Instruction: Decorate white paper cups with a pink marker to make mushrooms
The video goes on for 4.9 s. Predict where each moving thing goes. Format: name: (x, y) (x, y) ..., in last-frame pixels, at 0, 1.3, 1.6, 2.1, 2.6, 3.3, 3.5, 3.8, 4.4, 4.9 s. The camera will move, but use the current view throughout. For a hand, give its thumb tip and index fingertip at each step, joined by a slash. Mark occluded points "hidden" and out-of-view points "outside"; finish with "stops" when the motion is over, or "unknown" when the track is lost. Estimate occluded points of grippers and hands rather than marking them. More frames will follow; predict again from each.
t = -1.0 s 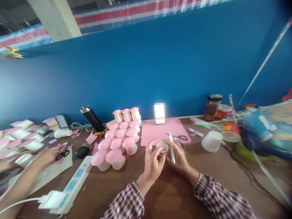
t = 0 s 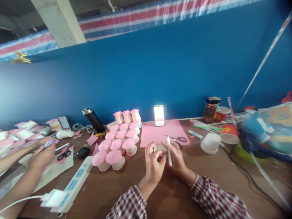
left hand: (163, 153)/(165, 153) (163, 154)/(166, 154) (163, 154)/(166, 154) (162, 155)/(164, 155) (162, 154)/(165, 154) (156, 148)/(158, 147) (159, 152)/(160, 152) (159, 152)/(160, 151) (161, 156)/(163, 154) (158, 155)/(160, 155)
right hand: (167, 153)/(163, 143) (167, 154)/(164, 143) (167, 155)/(163, 144) (167, 156)/(163, 144) (167, 154)/(164, 143) (162, 157)/(162, 144) stops

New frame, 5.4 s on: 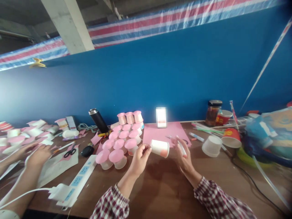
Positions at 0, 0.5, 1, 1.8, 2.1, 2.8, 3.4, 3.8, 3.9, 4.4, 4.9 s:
white marker with pink tip: (182, 148) (176, 151) (175, 152) (175, 152) (175, 152) (176, 152) (176, 153) (177, 153) (176, 153) hidden hidden
left hand: (151, 148)/(151, 150) (153, 150)/(152, 152) (155, 151)/(153, 152) (155, 151)/(152, 153) (155, 151)/(153, 154) (157, 150)/(155, 153) (158, 150)/(156, 153) (158, 150)/(157, 154) (158, 150)/(157, 153) (159, 151)/(159, 151) (160, 152)/(161, 150)
right hand: (176, 145)/(176, 137) (171, 149)/(168, 142) (170, 150)/(167, 143) (169, 150)/(167, 143) (170, 150)/(166, 143) (171, 148)/(165, 144) (171, 147)/(164, 143) stops

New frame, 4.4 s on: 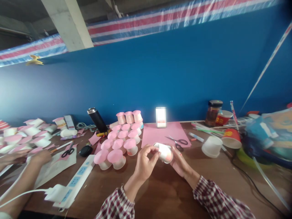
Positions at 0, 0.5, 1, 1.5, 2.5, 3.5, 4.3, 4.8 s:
left hand: (159, 152)/(158, 152) (159, 153)/(160, 151) (160, 152)/(160, 153) (161, 152)/(160, 153) (160, 152)/(160, 143) (162, 154)/(160, 144) (157, 151)/(160, 145) (155, 150)/(160, 148)

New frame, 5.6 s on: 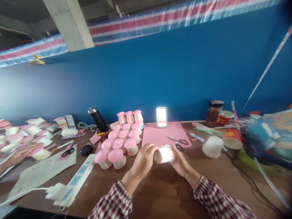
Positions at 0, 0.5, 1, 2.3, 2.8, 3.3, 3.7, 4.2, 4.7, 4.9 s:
white paper cup with pink coloring: (164, 155) (163, 153) (163, 153) (163, 152) (163, 153) (163, 153) (163, 153) (163, 152) (164, 148) (163, 148)
left hand: (154, 150)/(160, 149) (153, 149)/(158, 144) (151, 149)/(158, 147) (151, 149)/(158, 144) (152, 149)/(158, 146) (152, 149)/(158, 146) (151, 149)/(158, 145) (153, 148)/(158, 144) (160, 152)/(153, 142) (161, 152)/(156, 144)

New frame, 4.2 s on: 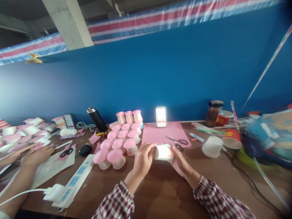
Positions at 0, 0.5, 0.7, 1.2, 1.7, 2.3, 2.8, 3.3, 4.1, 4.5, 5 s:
white paper cup with pink coloring: (163, 152) (164, 148) (163, 148) (161, 148) (159, 148) (155, 149) (153, 149) (154, 146) (155, 144) (156, 144) (154, 146)
white marker with pink tip: hidden hidden hidden (177, 150) (174, 151) (174, 152) (174, 152) (174, 150) (171, 145) (172, 145) (171, 148)
left hand: (152, 148)/(157, 145) (159, 152)/(153, 142) (161, 152)/(156, 144) (157, 148)/(155, 144) (154, 148)/(152, 142) (150, 146)/(152, 144) (148, 145)/(150, 145) (148, 142)/(150, 141) (150, 139)/(152, 139) (152, 140)/(154, 140) (151, 141)/(152, 141)
right hand: (172, 146)/(165, 144) (174, 144)/(168, 142) (174, 144)/(167, 142) (173, 146)/(166, 142) (169, 150)/(168, 142) (167, 152)/(167, 142) (167, 152)/(167, 142) (170, 147)/(167, 141) (169, 145)/(166, 138) (169, 143)/(166, 137) (167, 144)/(165, 138)

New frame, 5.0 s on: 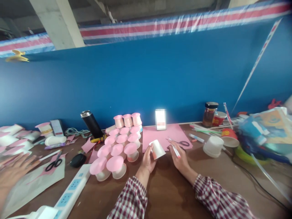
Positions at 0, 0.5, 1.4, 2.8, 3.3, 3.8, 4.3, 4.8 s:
white marker with pink tip: (175, 150) (181, 148) (183, 146) (175, 155) (175, 155) (175, 155) (180, 151) (180, 152)
left hand: (154, 144)/(155, 144) (154, 144)/(155, 144) (154, 144)/(156, 143) (157, 144)/(160, 144) (156, 144)/(157, 144) (156, 145)/(158, 145) (156, 144)/(158, 145) (157, 145)/(160, 146)
right hand: (171, 146)/(168, 140) (174, 145)/(171, 145) (176, 144)/(174, 145) (167, 156)/(167, 147) (168, 154)/(168, 146) (170, 152)/(167, 146) (173, 150)/(171, 146) (173, 151)/(172, 149)

